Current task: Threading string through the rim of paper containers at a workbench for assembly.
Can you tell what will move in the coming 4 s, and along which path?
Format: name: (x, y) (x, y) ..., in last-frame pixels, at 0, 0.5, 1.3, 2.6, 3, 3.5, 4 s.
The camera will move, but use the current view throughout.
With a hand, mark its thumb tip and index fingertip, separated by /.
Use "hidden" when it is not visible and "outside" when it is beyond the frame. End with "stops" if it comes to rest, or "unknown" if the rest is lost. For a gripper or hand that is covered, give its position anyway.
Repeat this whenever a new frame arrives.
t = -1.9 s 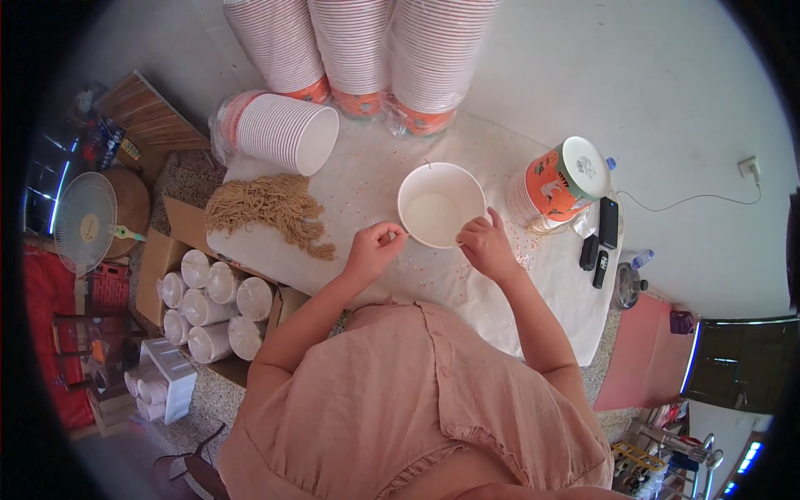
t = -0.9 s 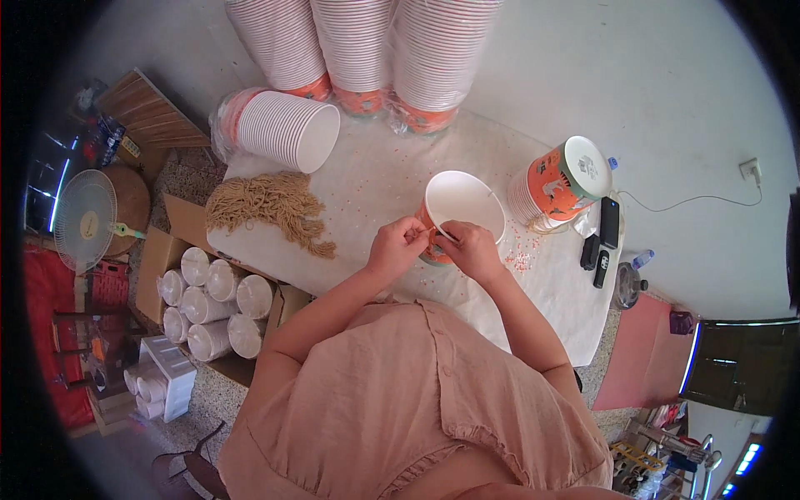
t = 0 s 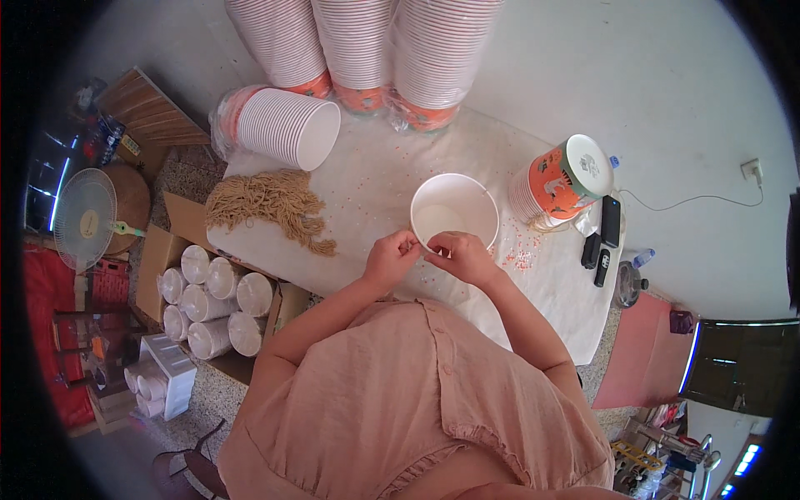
piece of tan string: (421, 247) (417, 245) (410, 228) (426, 227) (420, 235) (428, 214) (419, 228)
left hand: (418, 247)/(415, 244) (415, 251)/(412, 248) (395, 236)/(399, 199) (420, 236)/(425, 233) (410, 224)/(422, 233) (417, 236)/(423, 248) (414, 243)/(412, 230)
right hand: (430, 256)/(437, 250) (430, 245)/(430, 242) (441, 248)/(443, 245) (429, 228)/(429, 224) (430, 242)/(425, 232) (426, 232)/(414, 221) (427, 232)/(426, 229)

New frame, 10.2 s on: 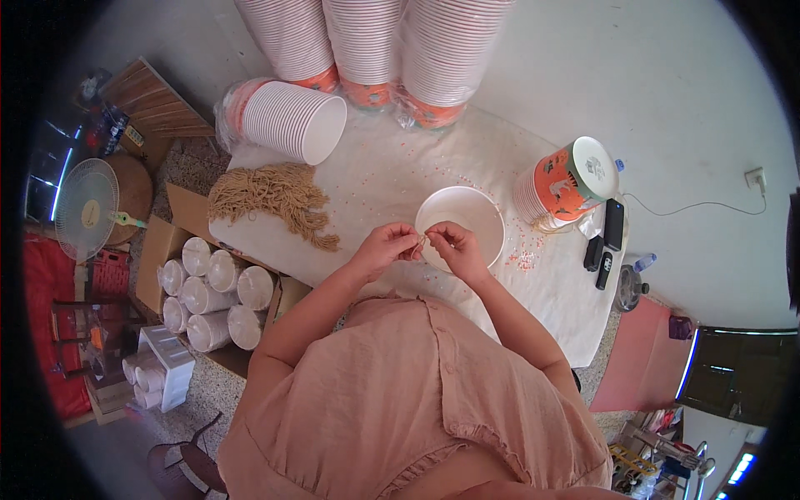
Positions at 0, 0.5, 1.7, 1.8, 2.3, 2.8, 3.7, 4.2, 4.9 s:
right hand: (430, 240)/(428, 236) (423, 241)/(419, 235) (424, 248)/(424, 244) (424, 247)/(423, 243) (421, 242)/(419, 241) (426, 244)/(423, 242) (427, 246)/(428, 246) stops

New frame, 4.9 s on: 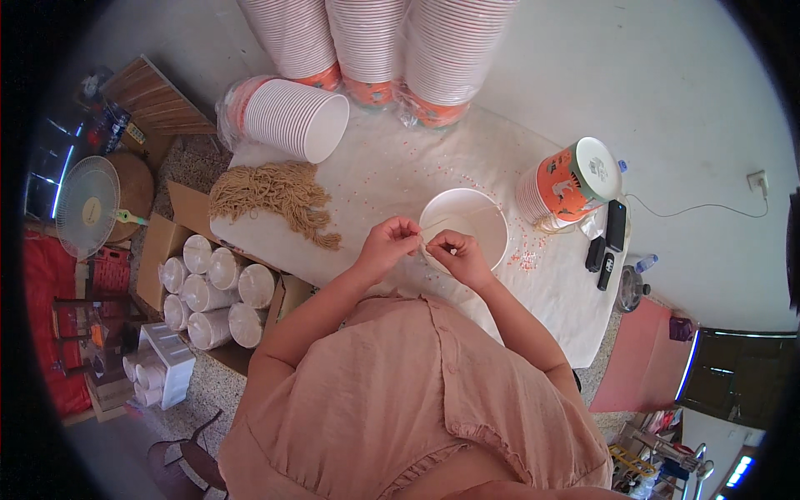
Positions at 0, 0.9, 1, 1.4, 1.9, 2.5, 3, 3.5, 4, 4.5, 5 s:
piece of tan string: (432, 225) (433, 229) (433, 229) (431, 229) (433, 232) (435, 231) (447, 230) (444, 231) (447, 225) (443, 268) (469, 263)
left hand: (419, 239)/(418, 232) (417, 230)/(414, 230) (417, 230)/(413, 228) (418, 229)/(417, 224) (419, 231)/(419, 227) (425, 231)/(430, 225) (436, 232)/(442, 233) (439, 238)/(439, 236) (423, 238)/(421, 235) (410, 241)/(417, 243) (429, 254)/(430, 257)
right hand: (430, 249)/(432, 251) (430, 251)/(430, 251) (431, 252)/(430, 252) (431, 255)/(432, 255) (435, 265)/(431, 259) (439, 243)/(441, 235) (451, 233)/(449, 232) (451, 236)/(449, 233) (470, 222)/(471, 221) (456, 275)/(455, 272) (449, 293)/(446, 285)

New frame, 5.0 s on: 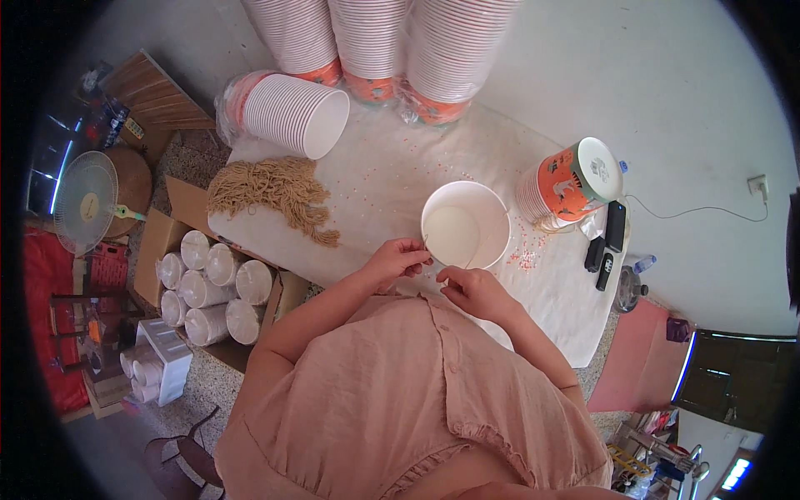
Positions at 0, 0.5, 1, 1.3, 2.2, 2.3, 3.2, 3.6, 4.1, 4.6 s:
orange paper bucket with white interior: (465, 226) (466, 224) (466, 227) (467, 225) (466, 222) (468, 223) (467, 223) (465, 214) stops
piece of tan string: (469, 261) (476, 256) (451, 279) (439, 273) (440, 261) (441, 263) (479, 230) (496, 214) (488, 199) (483, 221)
left hand: (428, 253)/(430, 255) (428, 249)/(427, 252) (421, 240)/(422, 242) (429, 260)/(431, 258) (429, 252)/(431, 251) (430, 250)/(432, 250) (430, 249)/(432, 249) (432, 238)/(434, 239) (440, 234)/(445, 234) (428, 231)/(430, 233)
right hand: (448, 292)/(445, 284) (451, 283)/(452, 284) (465, 288)/(463, 287) (451, 287)/(448, 282) (444, 282)/(441, 280) (444, 284)/(441, 283) (446, 280)/(447, 281) (452, 268)/(451, 259) (453, 242)/(453, 241) (439, 269)/(436, 264)

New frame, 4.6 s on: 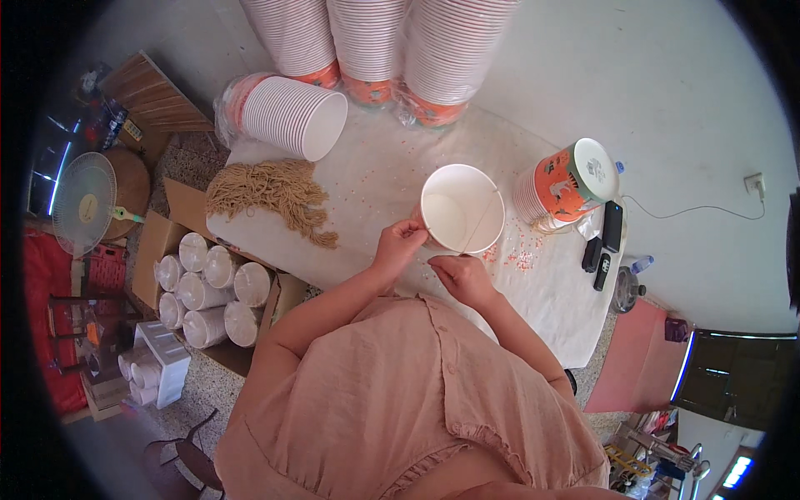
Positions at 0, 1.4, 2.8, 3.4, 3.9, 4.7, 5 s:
orange paper bucket with white interior: (461, 211) (447, 205) (613, 163) (589, 170) (577, 176) stops
left hand: (425, 232)/(428, 234) (407, 228)/(414, 220) (384, 234)/(388, 229) (388, 238)/(392, 232) unknown
right hand: (437, 270)/(434, 264) (489, 267)/(492, 260) (666, 168)/(662, 165) (638, 169)/(636, 167) (624, 173)/(624, 171) (620, 175)/(619, 173) (619, 176)/(618, 174)

